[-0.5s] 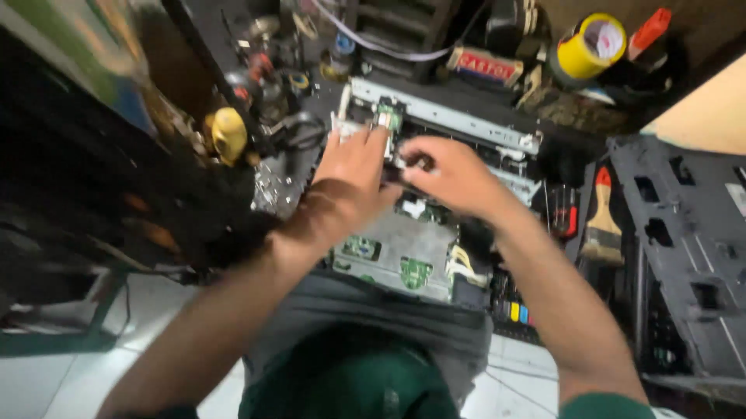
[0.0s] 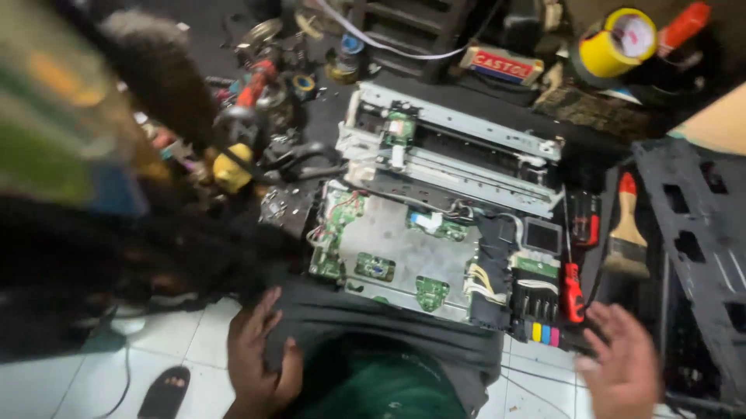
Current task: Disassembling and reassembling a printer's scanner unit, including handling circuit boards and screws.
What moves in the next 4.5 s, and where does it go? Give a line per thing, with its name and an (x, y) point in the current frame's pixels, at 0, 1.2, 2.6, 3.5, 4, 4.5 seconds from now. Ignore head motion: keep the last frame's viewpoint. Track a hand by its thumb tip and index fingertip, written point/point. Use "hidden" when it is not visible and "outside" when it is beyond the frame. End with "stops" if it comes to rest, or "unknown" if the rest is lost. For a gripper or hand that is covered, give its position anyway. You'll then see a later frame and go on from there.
open printer chassis with circuit boards: (443, 214) (436, 228) (436, 230) (456, 245) (471, 231) (465, 231)
left hand: (288, 339)/(270, 299) (300, 321)/(305, 300) (305, 318)/(315, 318) (392, 347)/(404, 347) (425, 333)/(429, 350) (390, 317)/(405, 334)
right hand: (578, 365)/(615, 311) (535, 351)/(570, 314) (525, 337)/(527, 310) (569, 258)/(544, 253) (594, 258)/(567, 247) (567, 315)/(568, 285)

